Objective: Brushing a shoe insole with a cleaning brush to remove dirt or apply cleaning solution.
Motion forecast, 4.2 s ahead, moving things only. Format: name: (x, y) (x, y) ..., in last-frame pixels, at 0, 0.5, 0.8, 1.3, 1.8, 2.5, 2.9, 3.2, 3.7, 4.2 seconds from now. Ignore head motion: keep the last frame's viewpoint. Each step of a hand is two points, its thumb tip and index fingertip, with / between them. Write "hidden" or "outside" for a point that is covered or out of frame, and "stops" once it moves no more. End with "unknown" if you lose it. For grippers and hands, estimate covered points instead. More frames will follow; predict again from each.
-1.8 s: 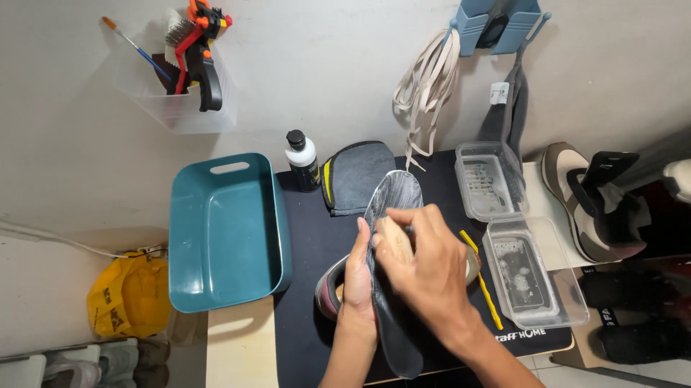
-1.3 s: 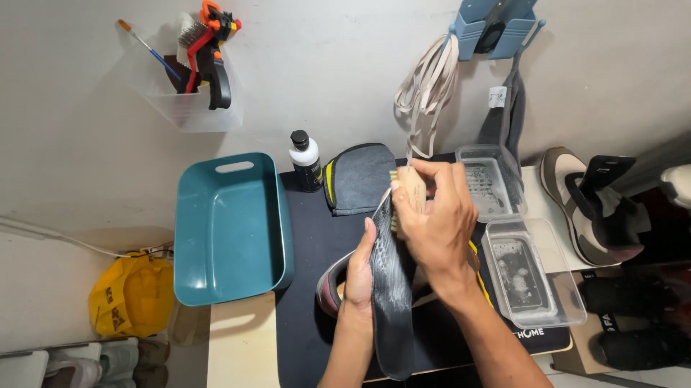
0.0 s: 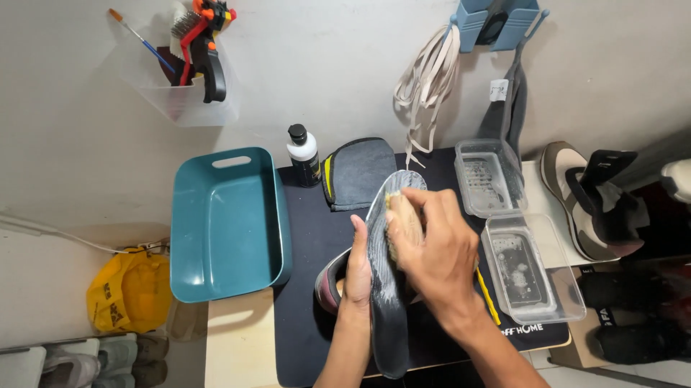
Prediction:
wooden cleaning brush: (402, 226) (435, 197) (394, 278) (403, 231) (432, 189) (397, 220) (415, 178) (388, 237) (417, 218) (429, 188)
left hand: (358, 203)/(409, 206) (380, 212)/(406, 197) (349, 216)/(380, 190) (355, 214)/(403, 204) (361, 214)/(401, 208) (361, 206)/(409, 206) (369, 208)/(405, 206) (364, 202)/(408, 199) (356, 202)/(407, 198) (376, 202)/(390, 201)
right hand: (392, 218)/(406, 194) (427, 182)/(444, 162) (379, 271)/(392, 253) (393, 221)/(412, 203) (425, 174)/(446, 158) (388, 201)/(403, 181) (408, 162)/(428, 146) (383, 223)/(397, 208) (406, 204)/(423, 185) (424, 173)/(443, 157)

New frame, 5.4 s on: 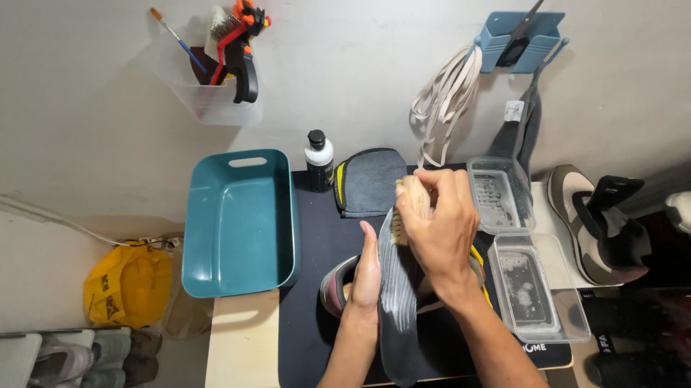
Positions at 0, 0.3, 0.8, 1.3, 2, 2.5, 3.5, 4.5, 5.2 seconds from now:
wooden cleaning brush: (410, 209) (386, 282) (412, 233) (418, 213) (410, 223) (424, 210) (424, 190) (391, 268) (384, 274)
left hand: (363, 222)/(383, 223) (357, 218)/(410, 251) (364, 219)/(421, 215) (375, 216)/(423, 209) (374, 220)/(424, 215) (378, 221)/(427, 217) (375, 223)/(430, 230) (345, 221)/(428, 233) (349, 217)/(423, 227)
right hand: (401, 191)/(419, 177) (370, 270)/(380, 257) (402, 216)/(420, 208) (414, 197)/(427, 184) (403, 209)/(415, 195) (419, 193)/(433, 179) (410, 199)/(426, 157) (378, 274)/(365, 255) (365, 277)/(362, 258)

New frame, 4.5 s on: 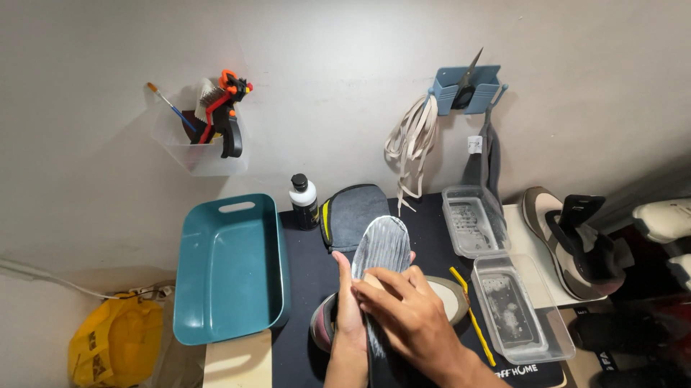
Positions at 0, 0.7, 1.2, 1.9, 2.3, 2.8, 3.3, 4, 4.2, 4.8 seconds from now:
dark grey shoe insole: (381, 310) (383, 306) (388, 309) (390, 310) (393, 315) (394, 312) (390, 307) (396, 309) (392, 309) (393, 316)
wooden cleaning brush: (379, 296) (373, 303) (372, 285) (378, 290) (415, 235) (416, 234) (404, 255) (420, 236) (409, 258) (401, 244)
left hand: (336, 253)/(415, 259) (338, 249)/(410, 254) (343, 248)/(401, 253) (354, 250)/(386, 263) (366, 253)/(405, 246) (369, 251)/(404, 247) (360, 250)/(388, 244) (368, 251)/(404, 250) (365, 249)/(399, 245) (370, 250)/(401, 243)
right hand: (367, 303)/(354, 285) (355, 307)/(351, 288) (358, 276)/(360, 261) (366, 277)/(370, 260) (403, 214)/(411, 201) (407, 213)/(413, 201) (397, 235)/(406, 226) (414, 214)/(424, 207) (399, 238)/(409, 232) (383, 229)/(387, 216)

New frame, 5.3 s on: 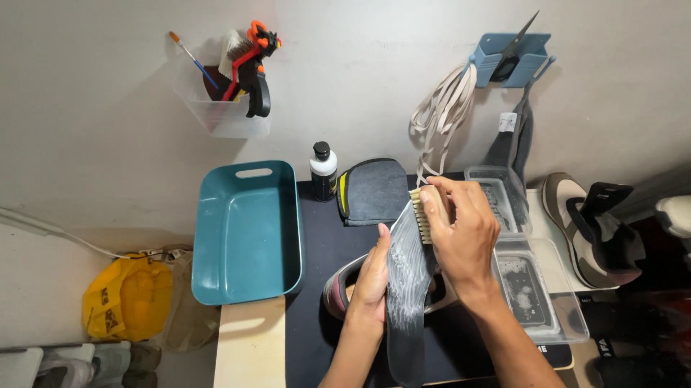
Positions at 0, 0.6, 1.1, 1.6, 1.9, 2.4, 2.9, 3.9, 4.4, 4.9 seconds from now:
dark grey shoe insole: (407, 291) (406, 279) (423, 236) (402, 219) (399, 219) (410, 219) (393, 217) (392, 215) (399, 211) (407, 224)
wooden cleaning brush: (430, 214) (440, 293) (447, 255) (414, 247) (406, 250) (407, 235) (403, 245) (384, 265) (390, 240) (421, 216)
left hand: (384, 223)/(428, 229) (360, 222)/(407, 219) (370, 225)/(422, 207) (391, 223)/(420, 222) (385, 225)/(420, 216) (383, 228)/(412, 215) (371, 226)/(412, 214) (360, 220)/(408, 215) (366, 218)/(402, 213) (383, 219)/(422, 220)
right hand: (427, 194)/(429, 183) (447, 269)/(437, 258) (454, 229)/(452, 217) (408, 229)/(409, 208) (406, 247)/(406, 209) (400, 227)/(404, 198) (402, 235)/(406, 212) (374, 260)/(374, 233) (378, 232)/(384, 209) (416, 206)/(427, 183)

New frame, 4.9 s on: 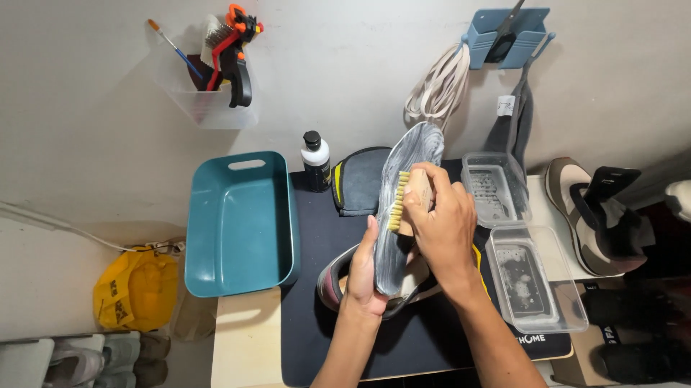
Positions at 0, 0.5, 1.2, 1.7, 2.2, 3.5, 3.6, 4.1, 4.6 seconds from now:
dark grey shoe insole: (397, 210) (392, 201) (391, 205) (391, 203) (391, 204) (396, 204) (396, 209) (391, 202) (382, 207)
wooden cleaning brush: (410, 202) (403, 219) (389, 202) (387, 211) (383, 234) (388, 209) (394, 188) (394, 223) (395, 263)
left hand: (371, 206)/(413, 206) (365, 212)/(406, 203) (355, 202)/(402, 195) (361, 207)/(400, 203) (359, 210)/(395, 205) (367, 217)/(401, 201) (368, 218)/(403, 204) (358, 215)/(396, 207) (363, 212)/(399, 206)
right hand: (405, 192)/(416, 168) (395, 211)/(403, 189) (381, 191)/(391, 166) (380, 198)/(388, 175) (376, 220)/(379, 196) (390, 200)/(386, 175) (395, 180)/(391, 156) (391, 215)/(391, 193) (388, 253)/(392, 228)

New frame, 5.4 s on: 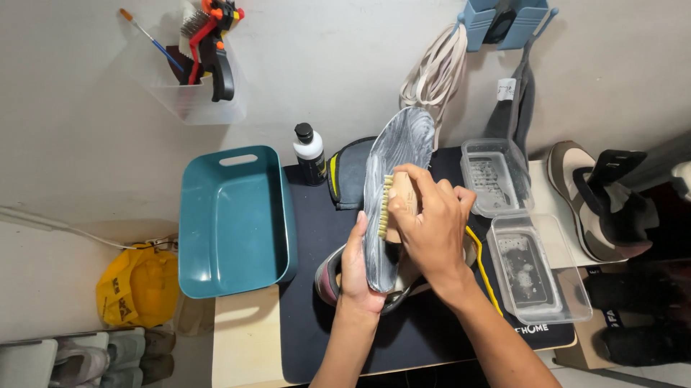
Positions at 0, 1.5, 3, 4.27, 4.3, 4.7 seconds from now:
dark grey shoe insole: (389, 200) (378, 201) (382, 247) (379, 261) stops
wooden cleaning brush: (398, 206) (383, 266) (394, 204) (395, 219) (389, 234) (410, 215)
left hand: (360, 207)/(398, 198) (349, 210)/(405, 199) (340, 205)/(384, 183) (349, 197)/(407, 196) (347, 196)/(405, 195) (344, 198)/(400, 191)
right hand: (388, 196)/(398, 171) (380, 258)/(375, 237) (394, 191)/(396, 162) (384, 211)/(392, 188) (378, 224)/(386, 201) (404, 203)/(411, 181)

